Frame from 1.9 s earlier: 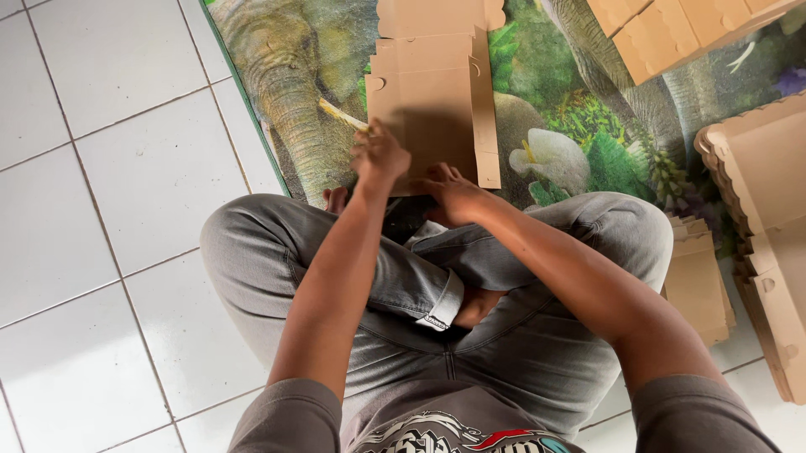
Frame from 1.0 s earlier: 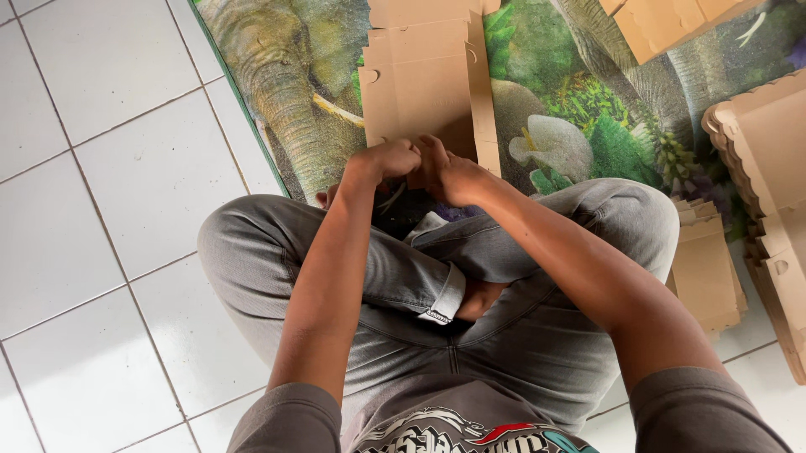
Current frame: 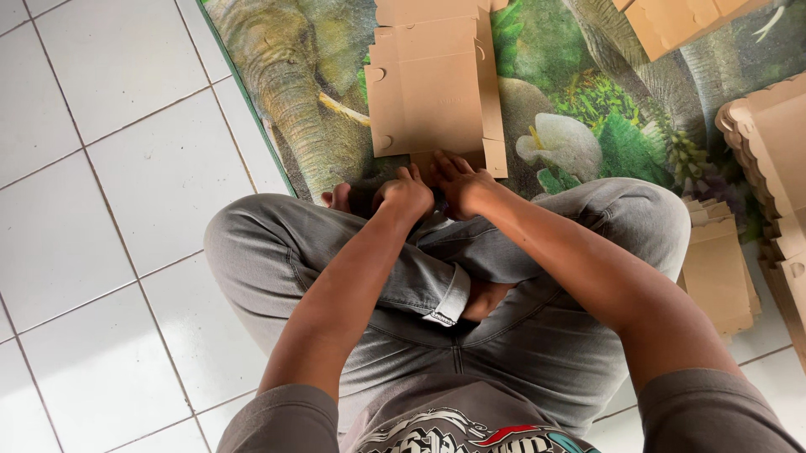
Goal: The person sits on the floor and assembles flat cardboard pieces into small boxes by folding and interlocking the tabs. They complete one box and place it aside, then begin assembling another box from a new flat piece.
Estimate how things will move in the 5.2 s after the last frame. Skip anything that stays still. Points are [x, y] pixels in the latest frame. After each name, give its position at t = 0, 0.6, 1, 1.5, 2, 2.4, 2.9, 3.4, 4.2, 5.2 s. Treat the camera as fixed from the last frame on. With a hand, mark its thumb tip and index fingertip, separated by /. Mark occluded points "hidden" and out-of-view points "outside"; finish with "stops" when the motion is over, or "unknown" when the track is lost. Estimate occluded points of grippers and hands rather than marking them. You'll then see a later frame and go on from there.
brown cardboard box blank with scalloped lid: [433, 65] [434, 64] [432, 65] [435, 63] [435, 63] [435, 62] [438, 64] [450, 61] [450, 63] [455, 66]
left hand: [417, 202]/[413, 167] [411, 187]/[410, 166] [411, 211]/[415, 193] [412, 179]/[409, 144] [417, 203]/[415, 201] [426, 189]/[424, 187] [405, 152]/[377, 132] [433, 139]/[431, 132] [414, 168]/[413, 142] [420, 128]/[411, 106]
right hand: [443, 211]/[432, 171] [446, 211]/[432, 172] [445, 213]/[433, 174] [444, 211]/[434, 166] [445, 211]/[434, 167] [445, 211]/[434, 166] [440, 201]/[435, 170] [434, 196]/[438, 162] [425, 207]/[428, 146] [428, 208]/[433, 155]

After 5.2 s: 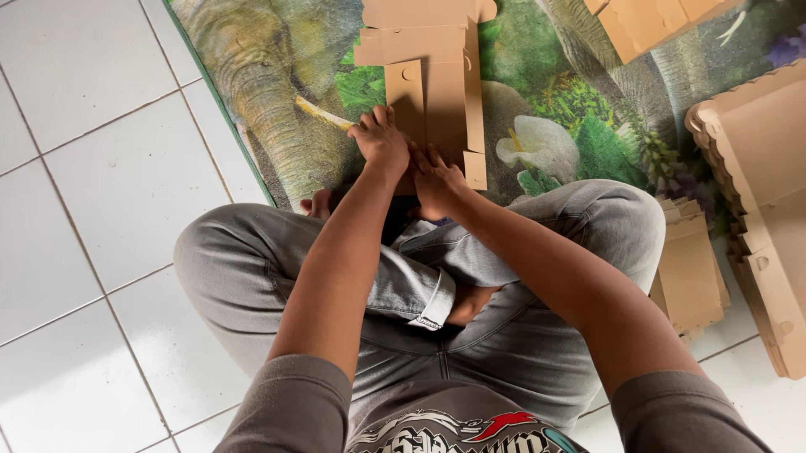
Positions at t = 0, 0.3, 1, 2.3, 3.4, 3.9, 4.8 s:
left hand: [397, 134]/[388, 112] [387, 121]/[385, 93] [385, 113]/[380, 85] [399, 193]/[396, 187] [385, 138]/[386, 101] [392, 134]/[382, 87] [385, 121]/[381, 74]
right hand: [407, 216]/[412, 161] [405, 220]/[407, 158] [406, 221]/[406, 158] [392, 208]/[412, 193] [400, 211]/[417, 209] stops

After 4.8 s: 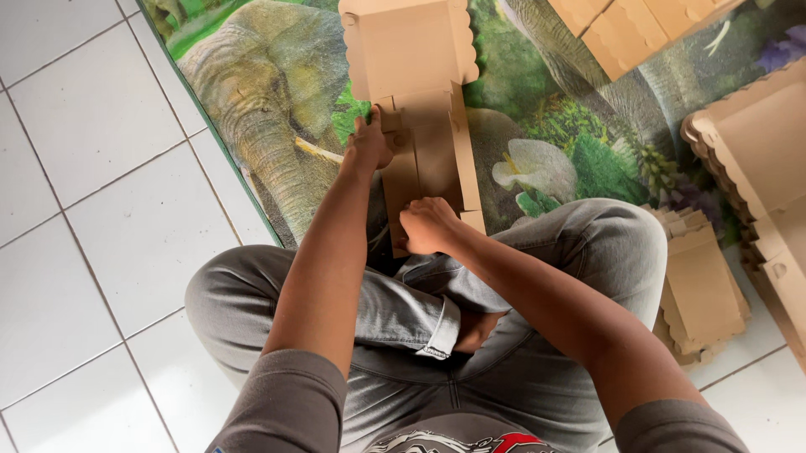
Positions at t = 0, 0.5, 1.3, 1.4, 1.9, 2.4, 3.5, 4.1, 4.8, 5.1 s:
brown cardboard box blank with scalloped lid: [421, 108] [419, 115] [413, 121] [413, 121] [412, 127] [414, 125] [394, 112] [370, 122] stops
left hand: [380, 151]/[373, 108] [372, 187]/[376, 148] [413, 208]/[428, 204] [412, 213]/[425, 212] [384, 207]/[378, 200] [407, 234]/[419, 194] [348, 169]/[348, 178] [350, 206]/[340, 190] [448, 184]/[430, 172] [438, 184]/[433, 175]
right hand: [399, 244]/[415, 229] [397, 242]/[418, 234] [450, 195]/[446, 189] [458, 214]/[462, 196] [449, 227]/[456, 203] [481, 213]/[465, 195] [456, 171]/[464, 152] [433, 179]/[442, 157] [442, 176]/[442, 165] [461, 172]/[471, 164]

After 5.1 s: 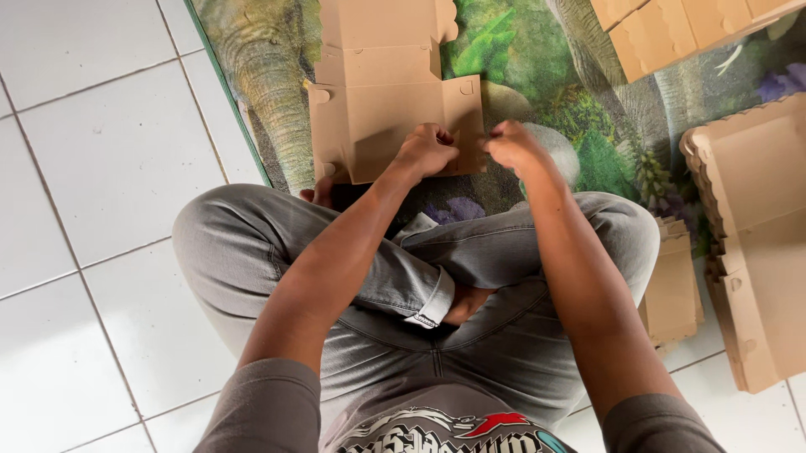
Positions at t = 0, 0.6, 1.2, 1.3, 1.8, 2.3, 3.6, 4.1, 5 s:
brown cardboard box blank with scalloped lid: [392, 79] [390, 79] [391, 79] [391, 79] [390, 80] [390, 80] [409, 79] [424, 80] [440, 73]
left hand: [455, 153]/[450, 144] [445, 153]/[447, 141] [446, 154]/[449, 144] [455, 155]/[454, 146] [453, 157]/[454, 149] [458, 159]/[456, 150] [476, 159]/[478, 149] [362, 144]/[348, 138] [394, 160]/[390, 140]
right hand: [481, 144]/[490, 139] [468, 159]/[474, 138] [463, 158]/[468, 140] [463, 156]/[465, 142] [469, 150]/[465, 143] [463, 153]/[462, 143] [480, 149]/[485, 139] [491, 135]/[501, 124] [418, 169]/[419, 167]

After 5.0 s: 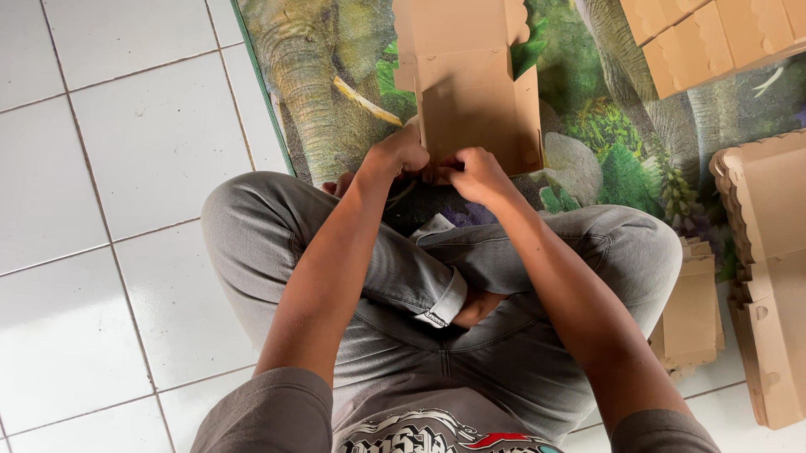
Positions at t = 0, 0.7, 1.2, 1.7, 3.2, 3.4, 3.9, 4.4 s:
brown cardboard box blank with scalloped lid: [467, 78] [470, 77] [470, 76] [472, 79] [454, 98] stops
left hand: [415, 160]/[413, 141] [420, 161]/[413, 139] [417, 158]/[416, 137] [436, 169]/[436, 142] [408, 136]/[380, 126] [390, 122]/[375, 94] [395, 123]/[408, 101] [399, 124]/[400, 100]
right hand: [438, 170]/[439, 169] [445, 169]/[442, 172] [441, 171]/[438, 163] [438, 173]/[437, 167] [491, 108]/[495, 101] [507, 104]/[515, 93] [512, 79]/[509, 66] [537, 62]/[497, 72]

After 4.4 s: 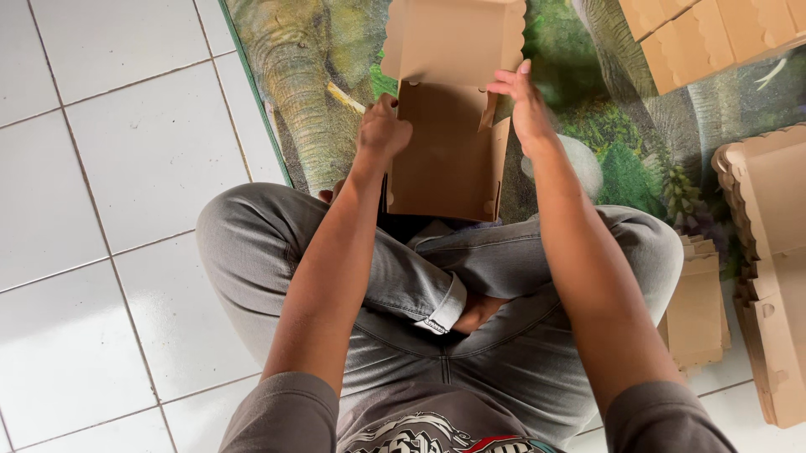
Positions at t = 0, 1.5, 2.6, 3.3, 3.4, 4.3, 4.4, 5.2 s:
brown cardboard box blank with scalloped lid: [448, 103] [449, 109] [448, 110] [448, 110] [448, 111] [450, 110] [450, 109] [461, 115]
left hand: [394, 129]/[395, 104] [489, 128]/[492, 126] [489, 123]/[490, 125] [494, 127]/[492, 128] [492, 131]/[492, 132] [495, 128]/[488, 127] [493, 127]/[488, 125] [468, 150]/[471, 157]
right hand: [530, 64]/[492, 74] [510, 126]/[511, 127] [507, 126]/[508, 126] [507, 130]/[508, 127] [505, 127]/[505, 125] [488, 117]/[494, 119] [485, 123]/[495, 121] [513, 129]/[513, 128]

